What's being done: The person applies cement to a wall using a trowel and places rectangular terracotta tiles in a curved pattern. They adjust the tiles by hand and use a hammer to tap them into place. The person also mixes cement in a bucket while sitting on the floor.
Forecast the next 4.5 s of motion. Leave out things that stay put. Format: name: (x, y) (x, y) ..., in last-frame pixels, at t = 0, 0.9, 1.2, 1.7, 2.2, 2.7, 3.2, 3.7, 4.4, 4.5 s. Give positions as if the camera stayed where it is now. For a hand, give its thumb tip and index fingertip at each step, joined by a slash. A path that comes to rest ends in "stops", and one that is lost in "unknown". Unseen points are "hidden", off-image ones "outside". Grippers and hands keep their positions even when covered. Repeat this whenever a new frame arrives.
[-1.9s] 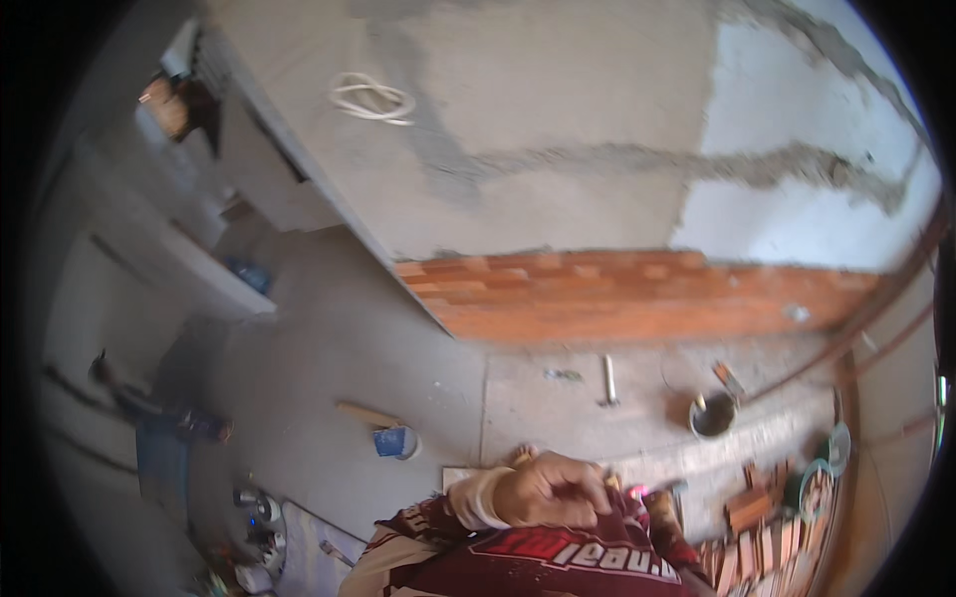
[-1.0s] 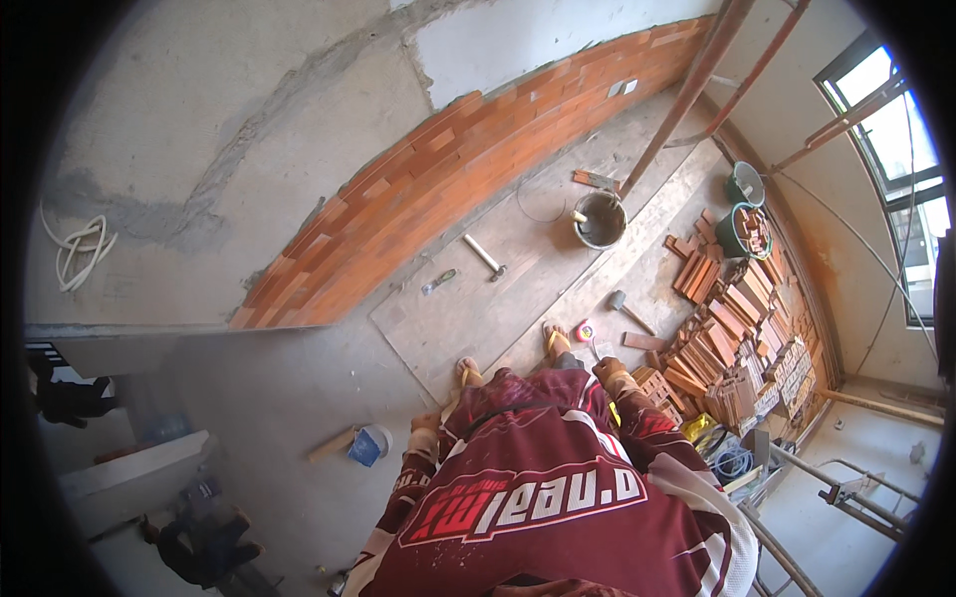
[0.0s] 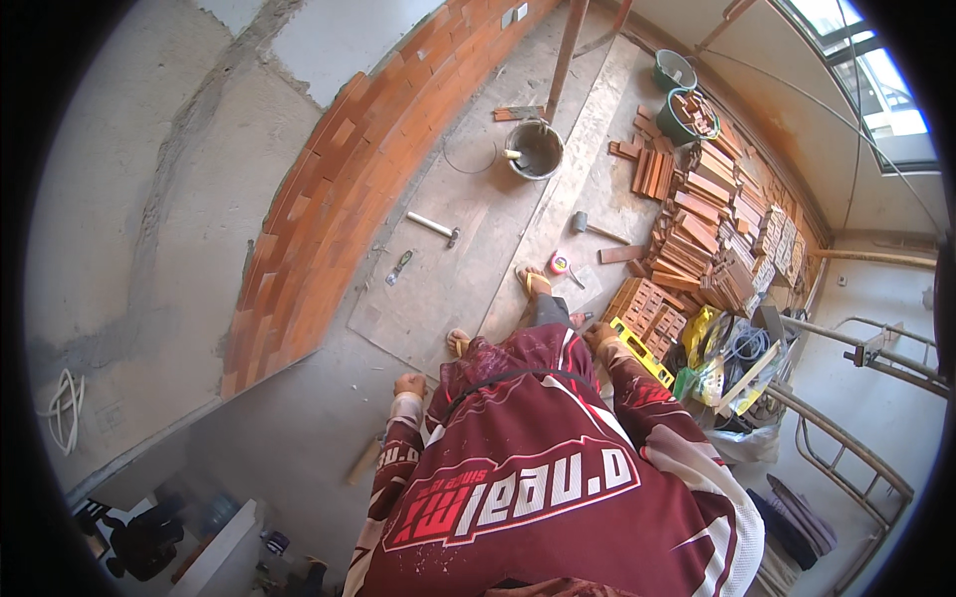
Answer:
pointed trowel with wooden handle: (518, 157) (518, 157) (518, 157) (518, 157) (518, 157) (527, 154) (520, 188) (435, 225) (273, 270) (260, 286)
left hand: (422, 374)/(421, 379) (414, 381)/(417, 384) (415, 396)/(418, 400) (413, 413)/(417, 418) (455, 374)/(458, 378) (465, 391)/(469, 399) (467, 377)/(470, 382) (431, 400)/(436, 404) (468, 435)/(474, 437) (476, 429)/(482, 431)
right hand: (582, 333)/(587, 333) (565, 314)/(569, 312) (556, 317)/(561, 315) (549, 283)/(556, 281) (512, 207)/(518, 201) (518, 158)/(523, 162) (539, 196)/(535, 186) (464, 238)/(470, 232) (299, 265)/(291, 243) (284, 284)/(274, 265)

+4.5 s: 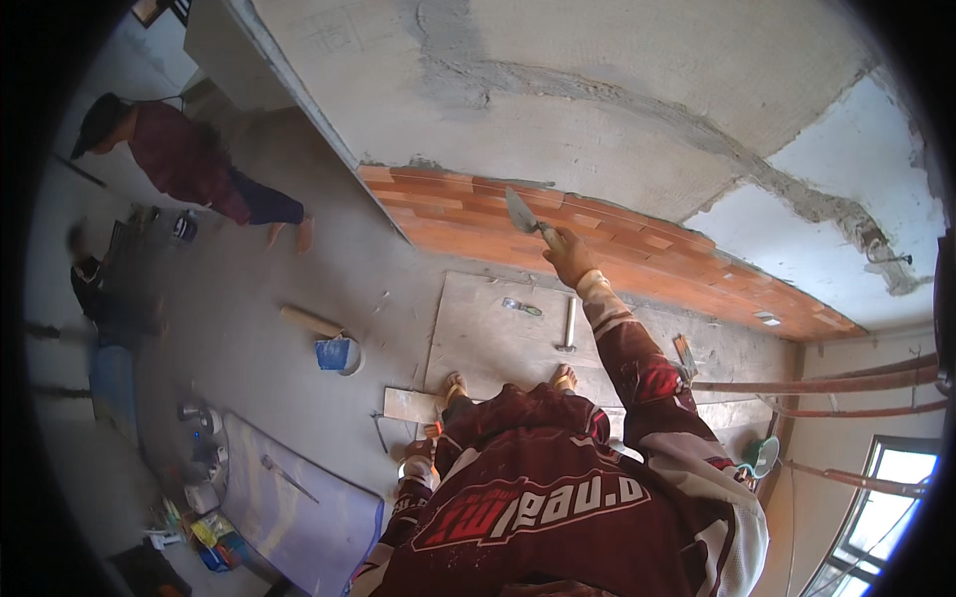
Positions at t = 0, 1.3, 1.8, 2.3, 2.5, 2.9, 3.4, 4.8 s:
pointed trowel with wooden handle: (533, 222) (552, 207) (593, 217) (628, 227) (636, 229) (645, 231) (652, 242) (637, 221)
left hand: (420, 447)/(421, 453) (407, 421)/(406, 427) (417, 415)/(413, 420) (450, 422)/(448, 428) (465, 422)/(462, 427) (442, 394)/(439, 399) (442, 394)/(442, 398) (451, 424)/(452, 431)
right hand: (545, 251)/(555, 231) (566, 221)/(575, 217) (610, 235)/(616, 233) (642, 242)/(644, 240) (653, 243)/(653, 244) (663, 246)/(665, 251) (665, 270)/(672, 255) (665, 239)/(666, 221)

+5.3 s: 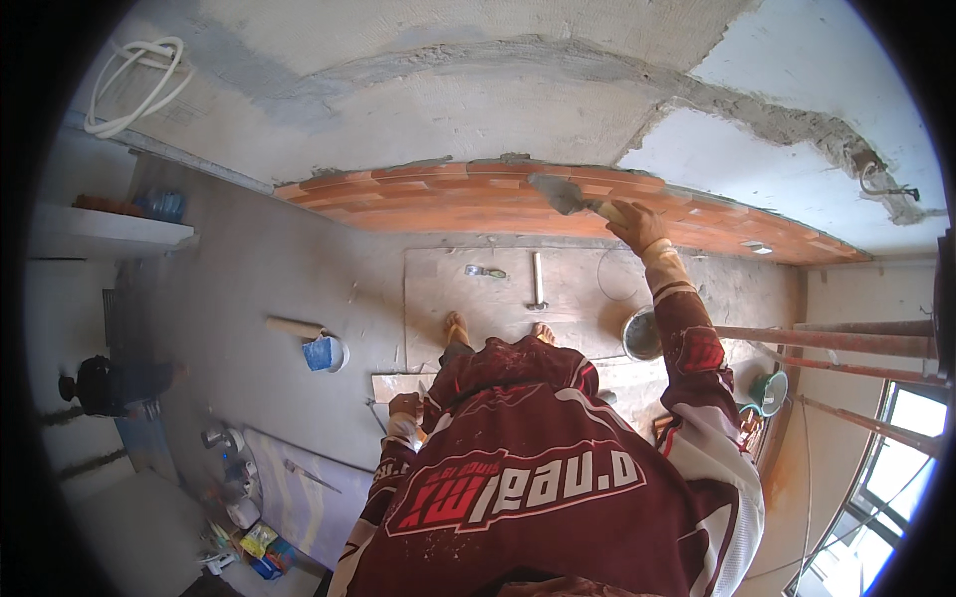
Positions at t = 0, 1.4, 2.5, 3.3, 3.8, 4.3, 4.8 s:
pointed trowel with wooden handle: (574, 200) (609, 409) (654, 374) (640, 373) (649, 398) (640, 412) (665, 400)
left hand: (422, 395)/(418, 400) (394, 321)/(391, 323) (511, 377)/(503, 376) (500, 361)/(491, 364) (530, 333)/(521, 333) (537, 335)/(528, 335) (521, 321)/(514, 323)
right hand: (611, 224)/(616, 198) (591, 431)/(593, 442) (645, 390)/(641, 403) (630, 386)/(629, 395) (638, 405)/(635, 416) (628, 419)/(625, 427) (658, 414)/(649, 423)

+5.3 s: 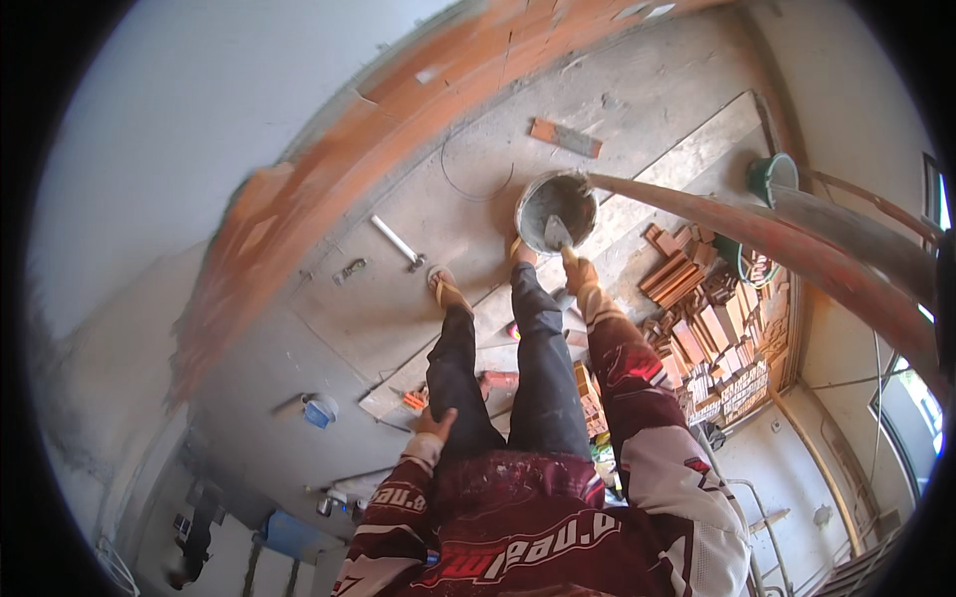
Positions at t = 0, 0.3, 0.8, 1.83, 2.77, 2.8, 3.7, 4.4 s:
pointed trowel with wooden handle: (562, 240) (551, 224) (540, 236) stops
rectangular terracotta tile with cement-smeared back: (566, 139) (566, 139) (573, 136) (503, 226) (466, 296) (464, 298) (467, 280) (408, 111)
left hand: (453, 409)/(430, 400) (479, 391)/(440, 376) (447, 361)/(418, 348) (412, 303)/(409, 289) (400, 329)/(404, 314) (401, 334)/(402, 314) (409, 333)/(389, 307) (351, 184)/(344, 171)
right hand: (562, 260)/(571, 262) (556, 245)/(563, 245) (547, 147)/(550, 128) (566, 221)/(554, 193) (522, 266)/(510, 258) (523, 266)/(510, 255) (539, 248)/(523, 236) (488, 68)/(487, 53)

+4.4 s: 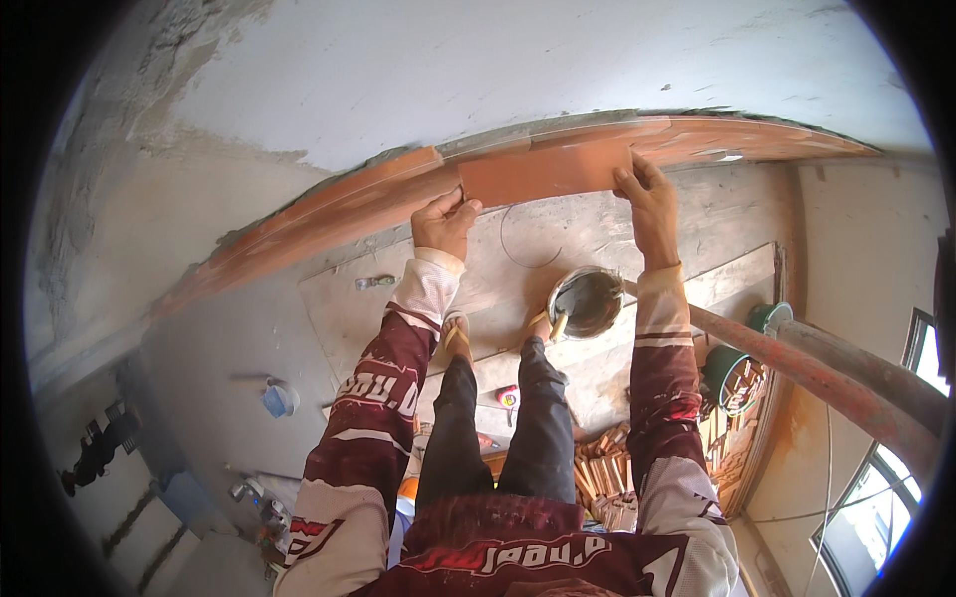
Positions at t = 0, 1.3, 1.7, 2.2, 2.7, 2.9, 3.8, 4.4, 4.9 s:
rectangular terracotta tile with cement-smeared back: (545, 170) (524, 129) (519, 132) (514, 129) (520, 129) (522, 129) (519, 128) (520, 128) (528, 133)
left hand: (477, 204)/(470, 190) (447, 170)/(441, 168) (445, 169)/(441, 167) (450, 188)/(439, 179) (425, 170)/(424, 145) (425, 163)/(426, 144) (419, 161)/(426, 141) (425, 164)/(425, 143) (428, 161)/(428, 144)
right hand: (622, 169)/(620, 156) (610, 128)/(608, 115) (606, 128)/(604, 121) (601, 126)/(602, 115) (602, 129)/(601, 125) (602, 129)/(603, 125) (604, 126)/(604, 121) (595, 125)/(601, 118) (603, 133)/(605, 122)

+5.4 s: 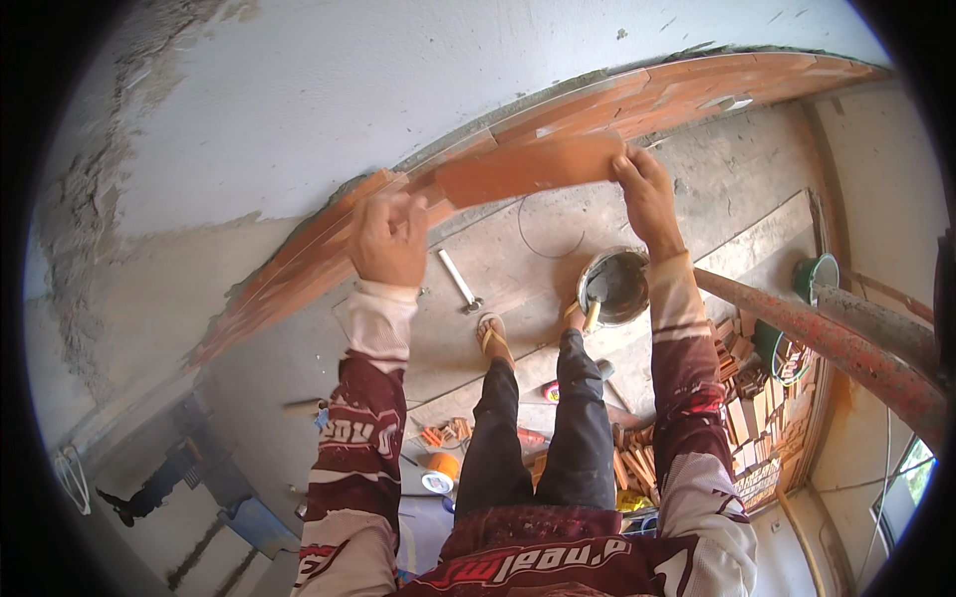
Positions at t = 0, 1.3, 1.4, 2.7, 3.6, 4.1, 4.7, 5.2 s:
pointed trowel with wooden handle: (596, 303) (599, 288) (595, 290) (601, 288) (606, 291) (602, 302) (625, 306) (602, 277)
rectangular terracotta tile with cement-smeared back: (530, 167) (484, 354) (485, 356) (510, 356) (521, 333) (557, 294) (538, 286) (515, 331)
left hand: (420, 204)/(410, 209) (457, 376)/(455, 367) (460, 381)/(458, 372) (487, 379)/(486, 373) (499, 355)/(498, 346) (541, 316)/(539, 312) (514, 317)/(512, 307) (494, 358)/(492, 347)
right hand: (619, 163)/(609, 156) (588, 306)/(597, 311) (590, 303)/(598, 308) (612, 306)/(613, 312) (613, 312)/(614, 318) (590, 349)/(604, 335) (617, 339)/(618, 329) (605, 299)/(606, 299)

